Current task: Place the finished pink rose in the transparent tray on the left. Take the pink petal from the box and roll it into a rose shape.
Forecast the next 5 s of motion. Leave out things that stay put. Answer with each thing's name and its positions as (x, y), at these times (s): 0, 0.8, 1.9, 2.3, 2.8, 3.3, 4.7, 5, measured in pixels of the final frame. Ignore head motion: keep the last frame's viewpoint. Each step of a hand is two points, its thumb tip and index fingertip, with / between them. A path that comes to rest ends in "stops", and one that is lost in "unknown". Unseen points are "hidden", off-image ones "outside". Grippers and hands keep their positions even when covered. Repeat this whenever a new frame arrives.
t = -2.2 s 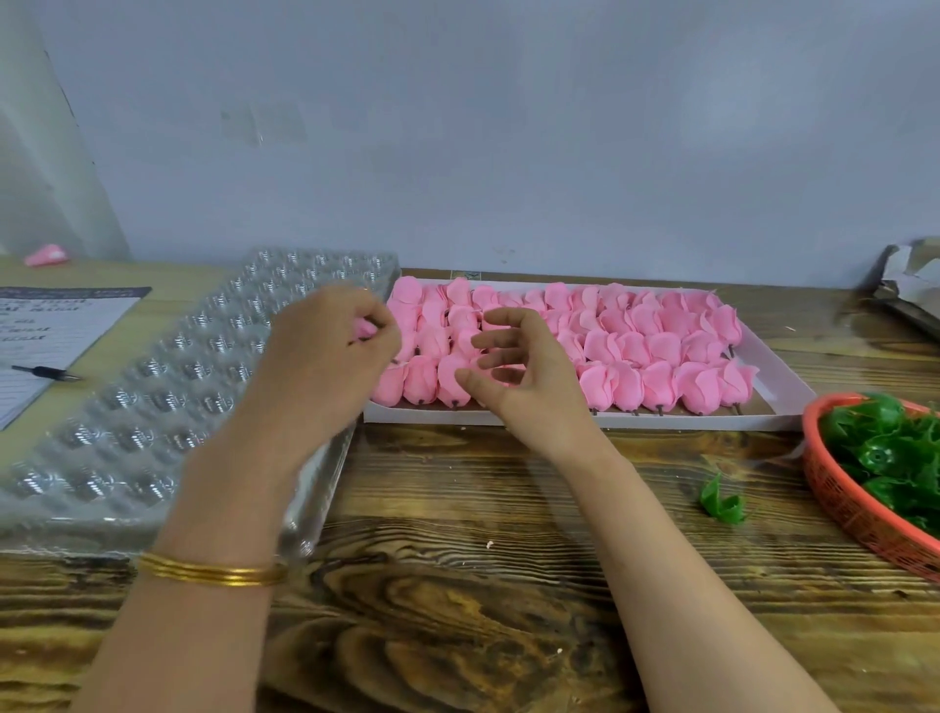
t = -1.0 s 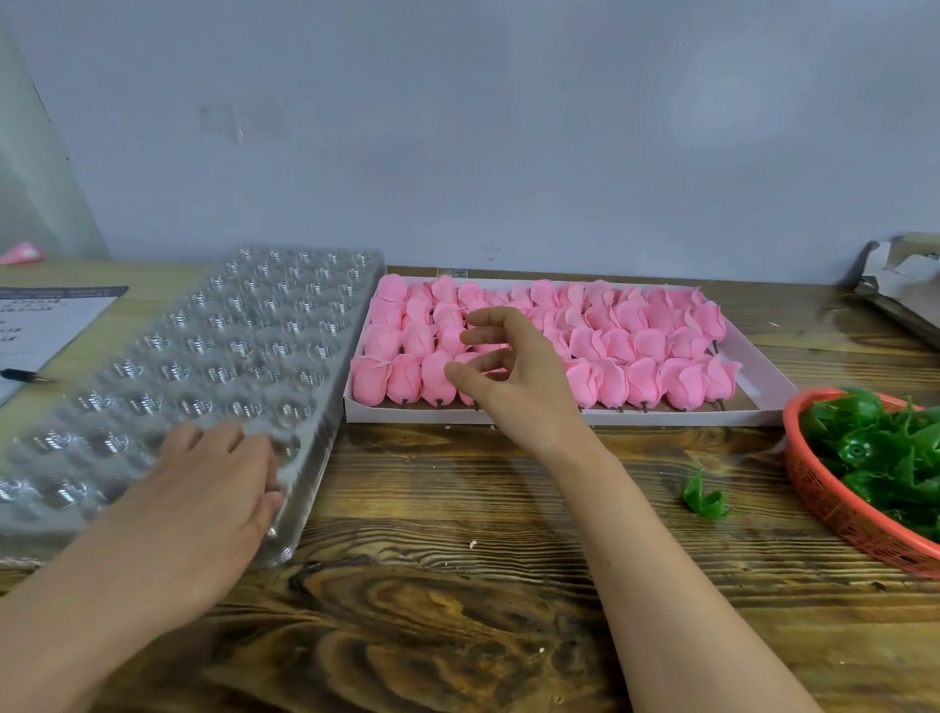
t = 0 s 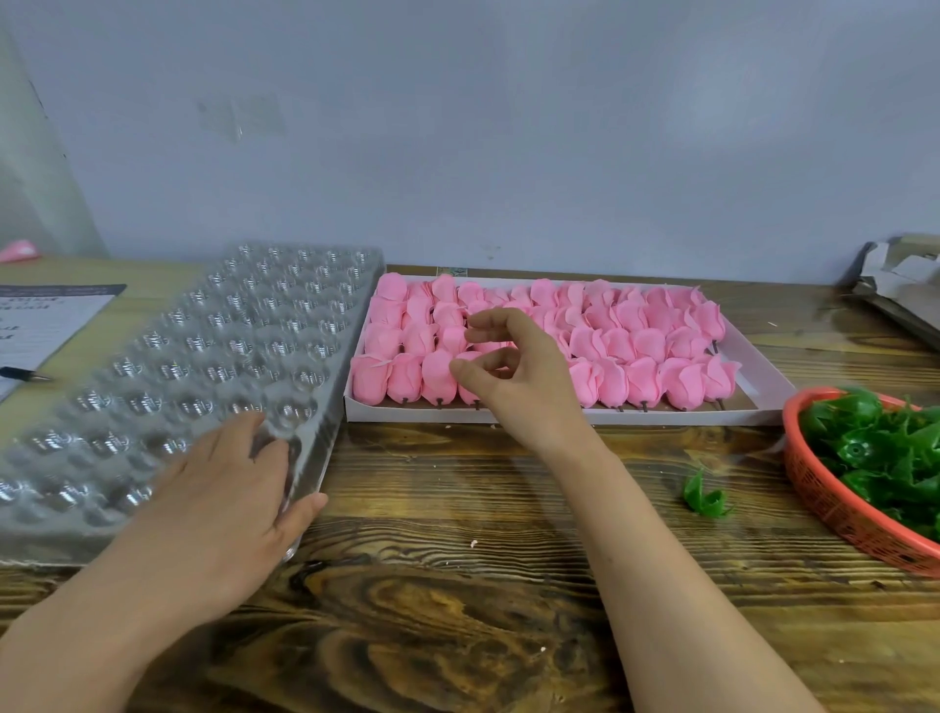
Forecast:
pink rosebud of rolled petals: (720, 378) (720, 378) hidden hidden hidden hidden (566, 316) (502, 324)
left hand: (327, 482)/(295, 465) (367, 400)/(333, 288) (502, 341)/(510, 353) (502, 346)/(508, 359) (493, 349)/(499, 360) (493, 353)/(500, 364) (510, 376)/(515, 379) (497, 360)/(503, 361)
right hand: (454, 362)/(465, 322) (462, 353)/(477, 315) (714, 346)/(730, 323) unknown

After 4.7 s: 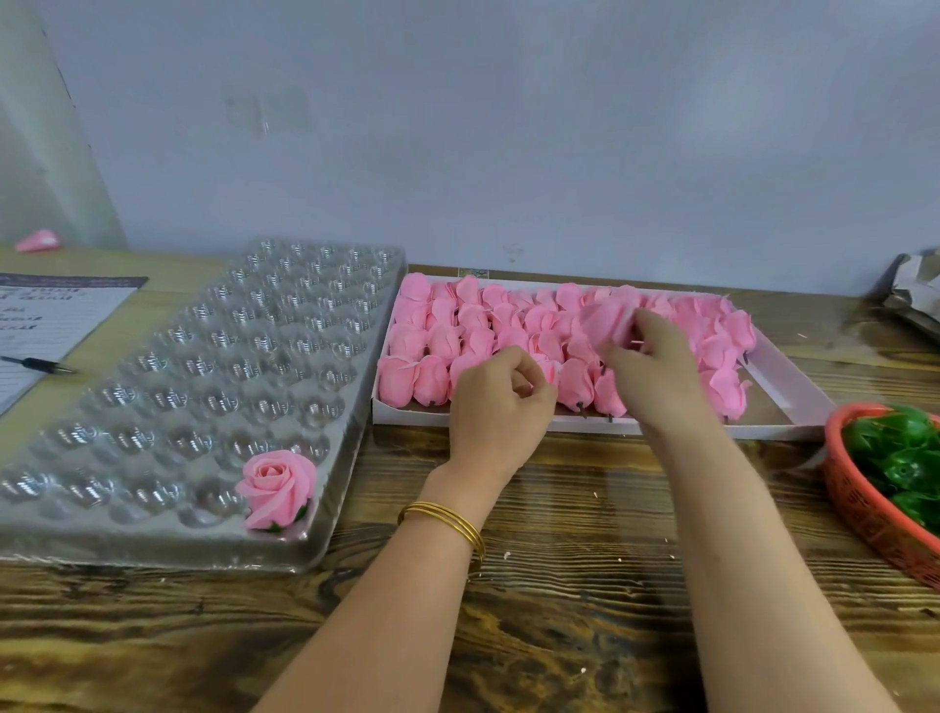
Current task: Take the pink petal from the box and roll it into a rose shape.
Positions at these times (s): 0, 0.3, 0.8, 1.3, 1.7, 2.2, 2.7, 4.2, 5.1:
pink rosebud of rolled petals: (609, 323) (541, 330) (540, 334) (526, 344) (521, 345) (515, 346) (518, 359) (507, 348) (499, 347)
left hand: (542, 383)/(549, 387) (531, 367)/(537, 368) (504, 363)/(522, 377) (559, 343)/(527, 356) (556, 351)/(518, 335) (542, 340)/(526, 328) (540, 352)/(524, 323) (536, 337)/(543, 347) (530, 332)/(533, 343)
right hand: (615, 354)/(620, 351) (542, 349)/(544, 331) (535, 357)/(544, 329) (533, 379)/(518, 353) (536, 393)/(528, 320) (516, 384)/(526, 302) (494, 332)/(494, 316) (497, 398)/(497, 332) (520, 374)/(514, 318)

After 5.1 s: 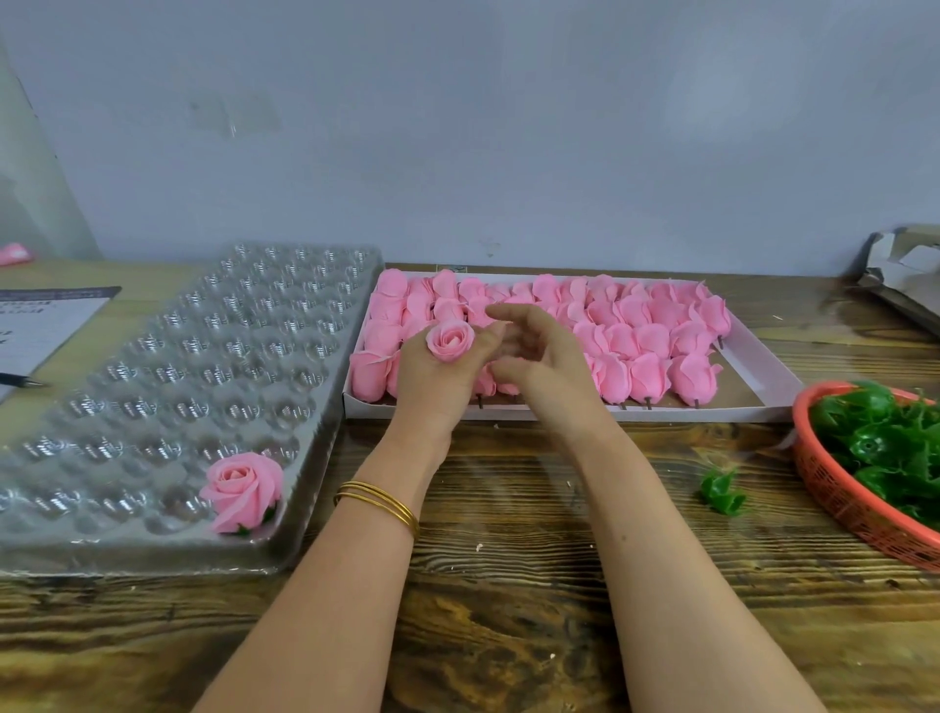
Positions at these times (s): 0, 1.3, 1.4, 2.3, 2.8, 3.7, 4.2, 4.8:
pink rosebud of rolled petals: (449, 341) (471, 354) (471, 354) (448, 341) (444, 340) (443, 339) (442, 340) (437, 346)
left hand: (498, 325)/(501, 336) (515, 339)/(511, 351) (516, 339)/(513, 353) (503, 309)/(504, 329) (503, 312)/(501, 334) (497, 309)/(502, 330) (482, 300)/(485, 347) (468, 299)/(476, 346)
right hand: (488, 368)/(482, 312) (461, 347)/(466, 326) (463, 347)/(468, 325) (455, 386)/(458, 345) (454, 382)/(442, 346) (456, 377)/(445, 354) (465, 393)/(454, 358) (455, 384)/(465, 358)

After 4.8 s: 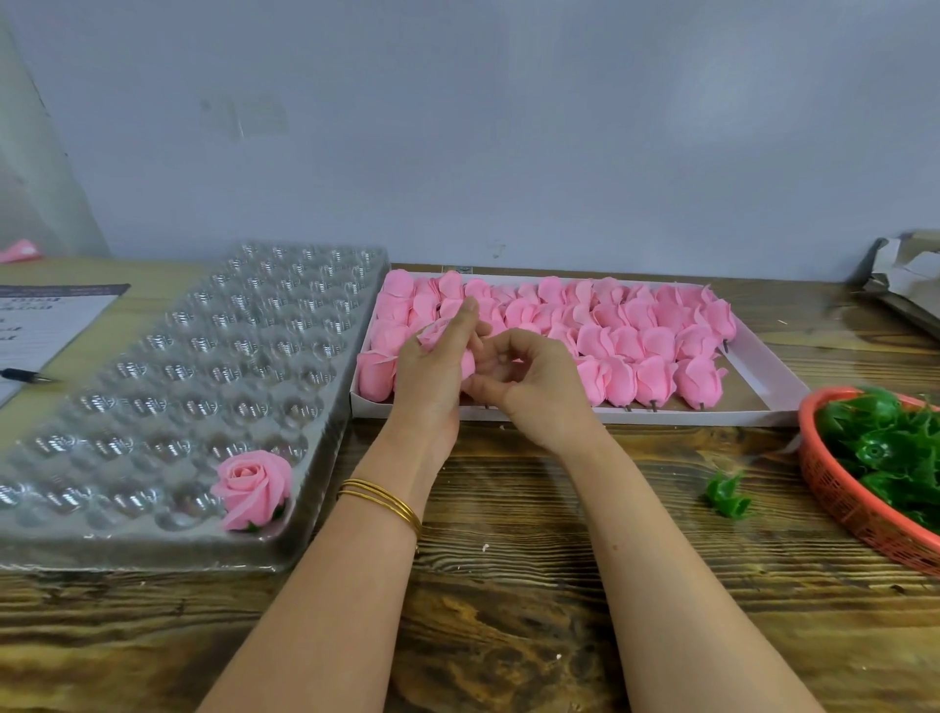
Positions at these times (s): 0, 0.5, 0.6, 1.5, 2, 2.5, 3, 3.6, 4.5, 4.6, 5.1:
pink rosebud of rolled petals: (445, 347) (446, 348) (446, 349) (446, 339) (454, 339) (462, 342) (469, 355) (454, 342) stops
left hand: (476, 300)/(484, 347) (476, 299)/(486, 343) (475, 299)/(482, 345) (499, 310)/(497, 350) (507, 311)/(512, 330) (499, 315)/(506, 342) (518, 329)/(529, 335) (482, 310)/(495, 343) (500, 309)/(501, 347) (500, 309)/(496, 353) (494, 304)/(509, 329)
right hand: (462, 384)/(473, 358) (473, 390)/(470, 358) (471, 391)/(468, 358) (464, 375)/(450, 348) (467, 381)/(456, 349) (495, 342)/(487, 326) (472, 344)/(479, 329) (491, 333)/(477, 334) (467, 377)/(449, 344) (466, 377)/(448, 346) (467, 384)/(470, 354)

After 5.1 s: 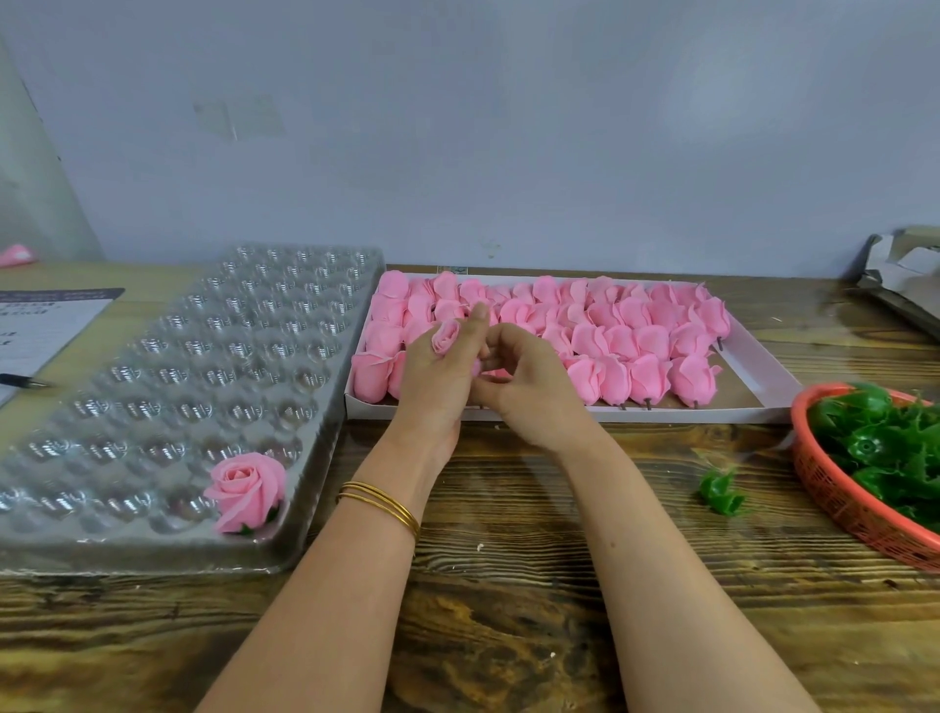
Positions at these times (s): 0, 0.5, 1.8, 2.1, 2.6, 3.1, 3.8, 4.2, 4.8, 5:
pink rosebud of rolled petals: (446, 340) (445, 340) (454, 346) (451, 344) (458, 345) (455, 342) (462, 347) (464, 354) (467, 357) (460, 351)
left hand: (487, 305)/(502, 329) (486, 300)/(499, 346) (504, 313)/(501, 355) (486, 302)/(496, 357) (507, 313)/(507, 355) (488, 304)/(507, 333) (496, 312)/(501, 348) (499, 319)/(516, 341) (507, 320)/(527, 336) (492, 312)/(515, 337)
right hand: (461, 384)/(464, 354) (459, 390)/(451, 352) (463, 382)/(447, 353) (462, 388)/(456, 352) (464, 382)/(448, 351) (462, 383)/(463, 347) (493, 333)/(488, 318) (470, 338)/(477, 333) (465, 348)/(473, 329) (471, 334)/(470, 330)

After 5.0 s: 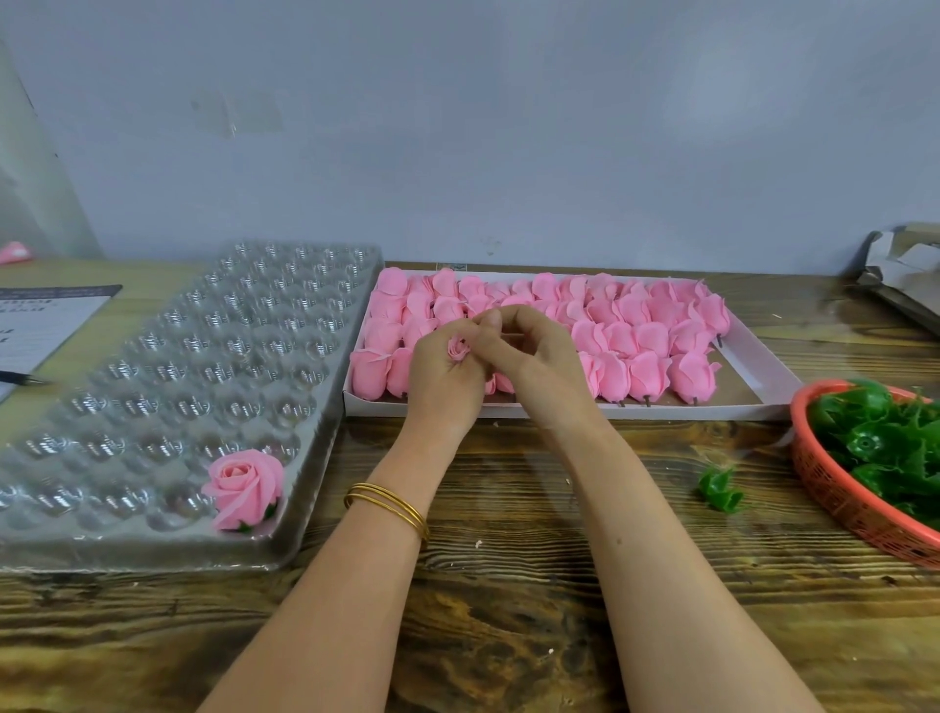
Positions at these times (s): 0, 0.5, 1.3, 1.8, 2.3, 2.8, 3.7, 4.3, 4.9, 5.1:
left hand: (490, 309)/(514, 334) (476, 294)/(503, 325) (481, 299)/(495, 346) (496, 304)/(502, 350) (494, 299)/(509, 327) (483, 297)/(503, 324) (495, 306)/(510, 336) (499, 319)/(511, 340) (506, 322)/(517, 323) (503, 321)/(516, 324)
right hand: (469, 331)/(469, 327) (457, 384)/(465, 347) (457, 386)/(453, 340) (461, 373)/(445, 347) (460, 376)/(457, 342) (460, 379)/(447, 352) (486, 359)/(476, 324) (465, 337)/(470, 326) stops

